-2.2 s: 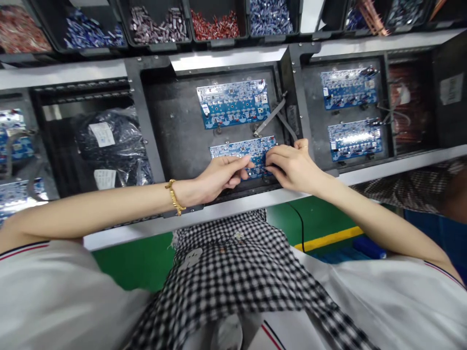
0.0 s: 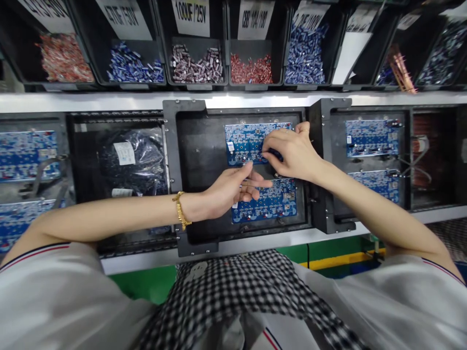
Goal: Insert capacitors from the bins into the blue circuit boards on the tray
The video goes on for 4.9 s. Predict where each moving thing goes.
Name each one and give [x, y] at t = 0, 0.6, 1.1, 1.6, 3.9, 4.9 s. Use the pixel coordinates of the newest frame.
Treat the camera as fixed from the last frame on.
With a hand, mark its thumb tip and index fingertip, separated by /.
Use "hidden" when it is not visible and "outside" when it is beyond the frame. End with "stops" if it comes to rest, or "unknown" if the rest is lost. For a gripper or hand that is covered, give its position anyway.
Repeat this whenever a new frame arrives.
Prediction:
left hand: [251, 162]/[259, 179] [250, 157]/[265, 180] [195, 47]/[175, 4] [193, 12]/[204, 10] [214, 16]/[237, 22] [267, 135]/[279, 141]
right hand: [265, 153]/[265, 155] [256, 166]/[258, 166] [286, 150]/[284, 153] [284, 151]/[282, 153] [284, 125]/[282, 127] [290, 124]/[284, 127]

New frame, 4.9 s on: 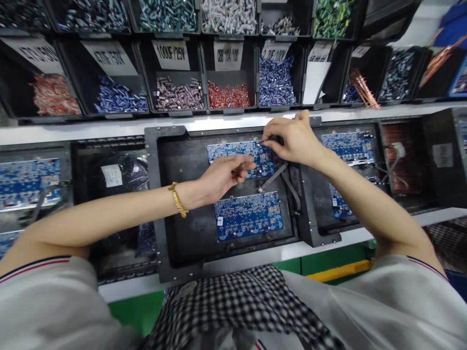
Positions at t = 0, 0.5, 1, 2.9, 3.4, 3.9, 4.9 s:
left hand: [245, 154]/[255, 160] [249, 168]/[256, 168] [253, 184]/[260, 194] unknown
right hand: [266, 142]/[263, 145] [268, 143]/[262, 144] [261, 189]/[259, 188] [276, 195]/[270, 198] [274, 196]/[271, 200] [275, 91]/[269, 94] [270, 144]/[263, 146]

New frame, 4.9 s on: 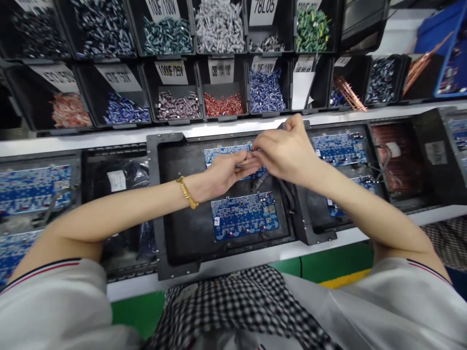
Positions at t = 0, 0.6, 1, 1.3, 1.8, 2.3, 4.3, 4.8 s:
left hand: [244, 154]/[252, 154] [244, 160]/[251, 162] [244, 160]/[250, 164] [245, 160]/[252, 166] [254, 214]/[260, 216] [253, 199]/[253, 203] unknown
right hand: [259, 146]/[254, 149] [259, 142]/[255, 145] [259, 142]/[255, 146] [253, 156]/[253, 159] [271, 192]/[269, 197] [272, 190]/[267, 197] [260, 157]/[258, 160] [259, 142]/[260, 144]

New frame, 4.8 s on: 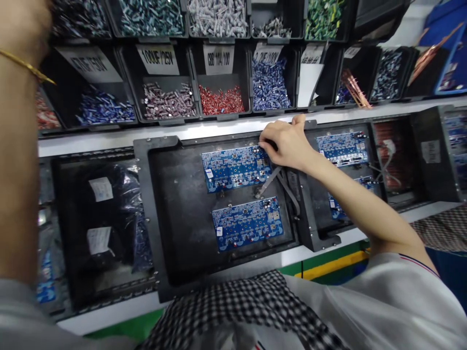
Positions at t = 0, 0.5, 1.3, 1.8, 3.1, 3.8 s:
small dark capacitors: hidden hidden hidden [245, 187] [247, 234] [239, 250]
right hand: [264, 145]/[263, 147] [260, 143]/[260, 146] [268, 154]/[267, 154] [265, 151]/[265, 152] [279, 210]/[279, 208] [246, 244]/[247, 239]

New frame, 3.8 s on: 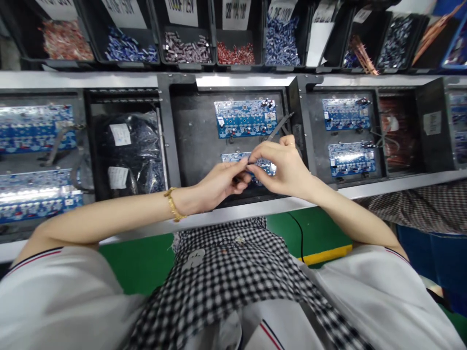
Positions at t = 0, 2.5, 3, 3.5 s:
black tray with two blue circuit boards and a rubber band: hidden [90, 164] [90, 164] [88, 178]

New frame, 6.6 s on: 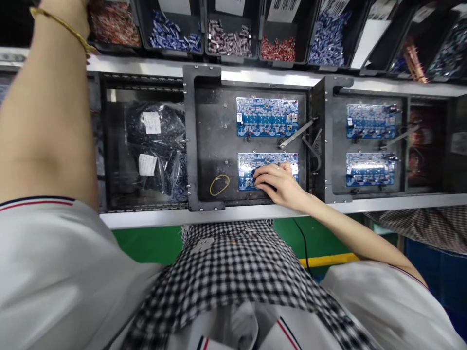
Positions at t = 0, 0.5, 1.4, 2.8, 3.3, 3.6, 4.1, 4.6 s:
second bunch of blue capacitors: hidden hidden hidden hidden hidden hidden [222, 124] [237, 148]
right hand: [258, 183]/[256, 188] [258, 184]/[257, 188] [254, 96]/[252, 100] [250, 150]/[252, 155] [249, 151]/[251, 155] [250, 151]/[252, 155] [249, 144]/[259, 150] [260, 120]/[258, 124]

